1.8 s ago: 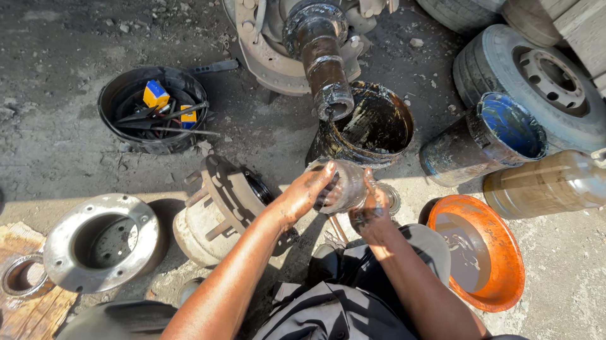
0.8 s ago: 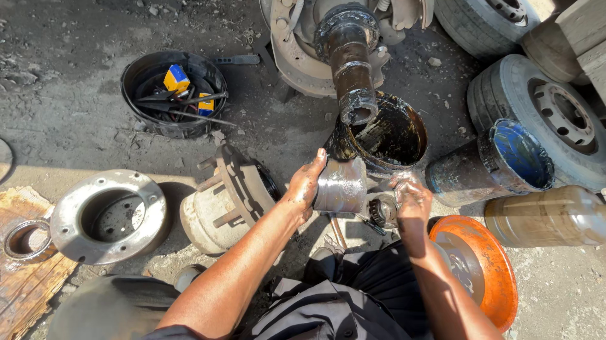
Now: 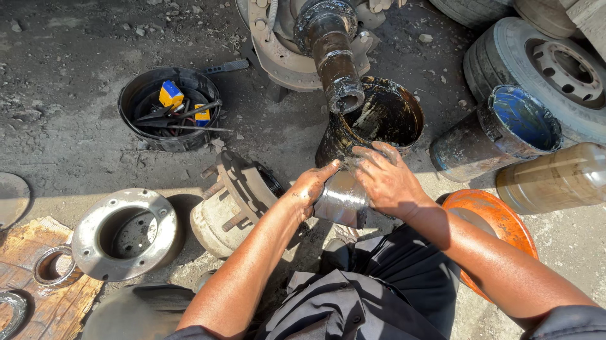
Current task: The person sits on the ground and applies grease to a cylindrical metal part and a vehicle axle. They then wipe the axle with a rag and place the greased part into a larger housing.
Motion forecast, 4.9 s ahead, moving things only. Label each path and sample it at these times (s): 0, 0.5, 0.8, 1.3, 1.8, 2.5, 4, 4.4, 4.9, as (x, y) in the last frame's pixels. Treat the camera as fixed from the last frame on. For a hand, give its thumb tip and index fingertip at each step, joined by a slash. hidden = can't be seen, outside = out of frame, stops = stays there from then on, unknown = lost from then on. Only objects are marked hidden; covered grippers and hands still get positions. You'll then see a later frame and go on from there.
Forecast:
cylindrical metal sleeve: (343, 196) (337, 191) (334, 187) (334, 184) (335, 180) (309, 164) (336, 174) (334, 168) (333, 163)
left hand: (337, 161)/(342, 176) (333, 157)/(334, 168) (329, 156)/(332, 168) (333, 161)/(327, 165) (331, 161)/(324, 159) (304, 155)/(301, 156) (318, 153)/(325, 154) (317, 150)/(323, 150) (327, 153)/(327, 156)
right hand: (364, 185)/(355, 169) (367, 189)/(367, 185) (344, 195)/(332, 197) (366, 176)/(361, 163) (349, 194)/(340, 195) (396, 137)/(391, 137) (366, 160)/(362, 150) (371, 169)/(366, 162) (378, 168)/(377, 164)

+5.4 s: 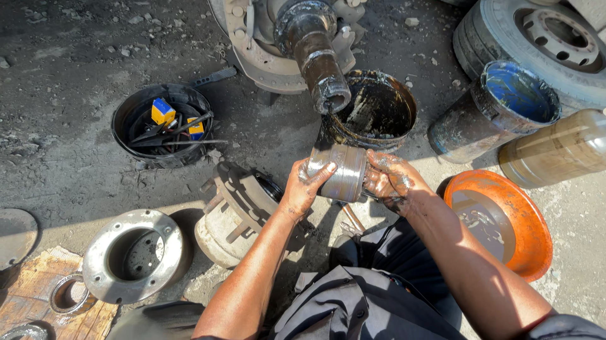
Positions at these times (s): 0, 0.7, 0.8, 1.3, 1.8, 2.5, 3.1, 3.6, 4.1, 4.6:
cylindrical metal sleeve: (339, 172) (337, 177) (339, 174) (335, 174) (345, 175) (331, 174) (333, 175) (341, 188) (321, 184) (308, 154)
left hand: (334, 165)/(336, 165) (316, 158)/(326, 156) (311, 156)/(324, 153) (331, 152)/(334, 158) (346, 155)/(344, 159) (322, 150)/(326, 156) (318, 151)/(317, 157) (341, 169)/(338, 173) (319, 160)/(316, 164) (304, 149)/(301, 155)
right hand: (374, 153)/(368, 159) (382, 197)/(378, 189) (394, 183)/(394, 176) (399, 168)/(391, 170) (378, 168)/(368, 169) (362, 197)/(361, 182) (390, 173)/(379, 165) (370, 198)/(368, 158) (347, 185)/(337, 181) (347, 177)/(335, 186)

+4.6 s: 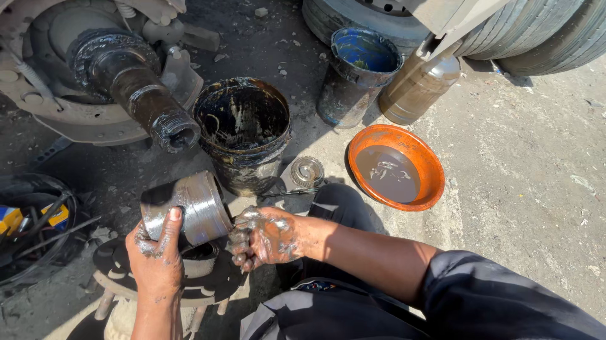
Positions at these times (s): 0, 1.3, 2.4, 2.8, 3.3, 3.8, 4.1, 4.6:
cylindrical metal sleeve: (187, 212) (182, 221) (194, 219) (220, 216) (236, 250) (249, 254) (282, 215) (239, 212)
left hand: (177, 210)/(181, 214) (178, 217)/(188, 228) (188, 210)/(195, 218) (198, 204)/(214, 217) (171, 219)/(229, 203) (183, 216)/(238, 202) (205, 190)/(255, 199) (180, 207)/(227, 197)
right hand: (245, 212)/(236, 228) (287, 114)/(280, 122) (317, 166)/(305, 149) (291, 180)/(277, 159) (279, 258)/(219, 251) (293, 257)/(248, 212) (302, 201)/(277, 164) (292, 203)/(247, 202)

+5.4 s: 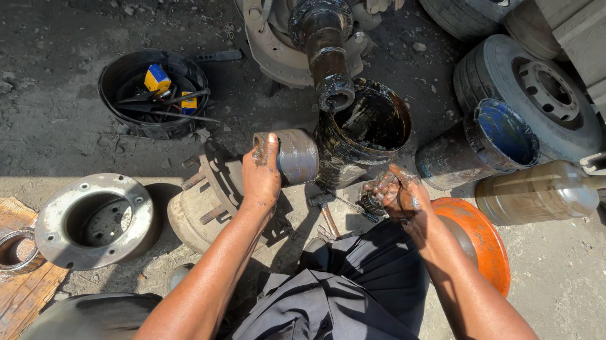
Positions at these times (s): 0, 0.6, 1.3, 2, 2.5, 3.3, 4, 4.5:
cylindrical metal sleeve: (289, 157) (295, 156) (292, 154) (293, 153) (291, 153) (293, 152) (297, 166) (302, 181)
left hand: (273, 134)/(283, 154) (282, 136)/(288, 163) (278, 136)/(286, 158) (281, 138)/(283, 160) (280, 137)/(285, 159) (282, 138)/(288, 159) (284, 142)/(291, 158) (298, 158)/(298, 173)
right hand: (396, 164)/(383, 175) (383, 172)/(381, 165) (395, 151)/(393, 148) (384, 155)/(398, 134) (356, 152)/(369, 145) (361, 165)/(364, 168) (328, 174)/(328, 170) (324, 192)/(325, 181)

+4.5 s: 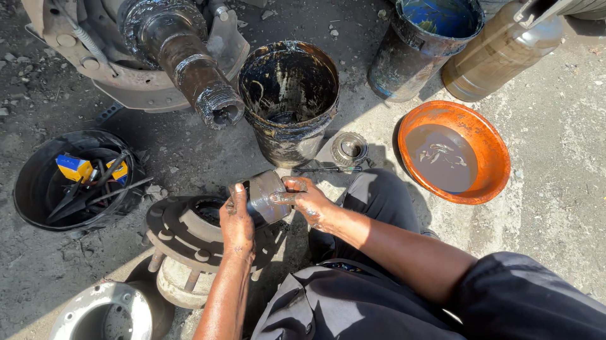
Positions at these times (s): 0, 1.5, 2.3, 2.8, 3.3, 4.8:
cylindrical metal sleeve: (262, 198) (346, 127) (358, 154) stops
left hand: (239, 186)/(253, 194) (204, 213)/(201, 214) (215, 233)/(208, 240) (210, 236)/(201, 236) (228, 225)/(218, 223) (226, 228)/(217, 230)
right hand: (290, 196)/(289, 179) (350, 145)/(352, 131) (379, 123)/(382, 123) (279, 156)/(268, 147) (249, 141)/(244, 131) (280, 164)/(260, 131)

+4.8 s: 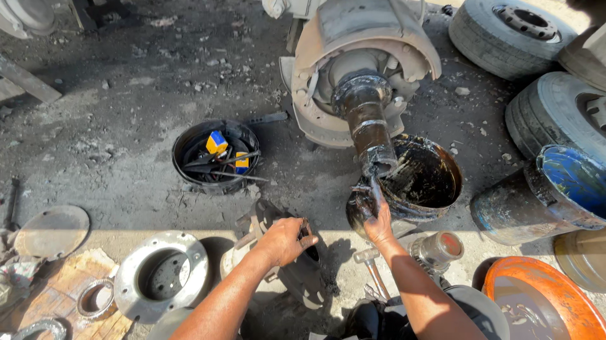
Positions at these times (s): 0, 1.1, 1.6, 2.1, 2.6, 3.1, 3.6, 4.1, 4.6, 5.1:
left hand: (316, 242)/(304, 239) (316, 244)/(303, 237) (316, 245)/(303, 234) (317, 245)/(303, 235) (316, 244)/(302, 240) (317, 244)/(301, 234) (314, 248)/(298, 238) stops
right hand: (372, 217)/(371, 183) (387, 198)/(384, 195) (386, 170)/(370, 174) (387, 170)/(391, 169) (383, 167)/(374, 166) (379, 166)/(371, 165) (380, 170)/(369, 168) (377, 181)/(369, 173) (383, 194)/(372, 186) (409, 197)/(410, 197)

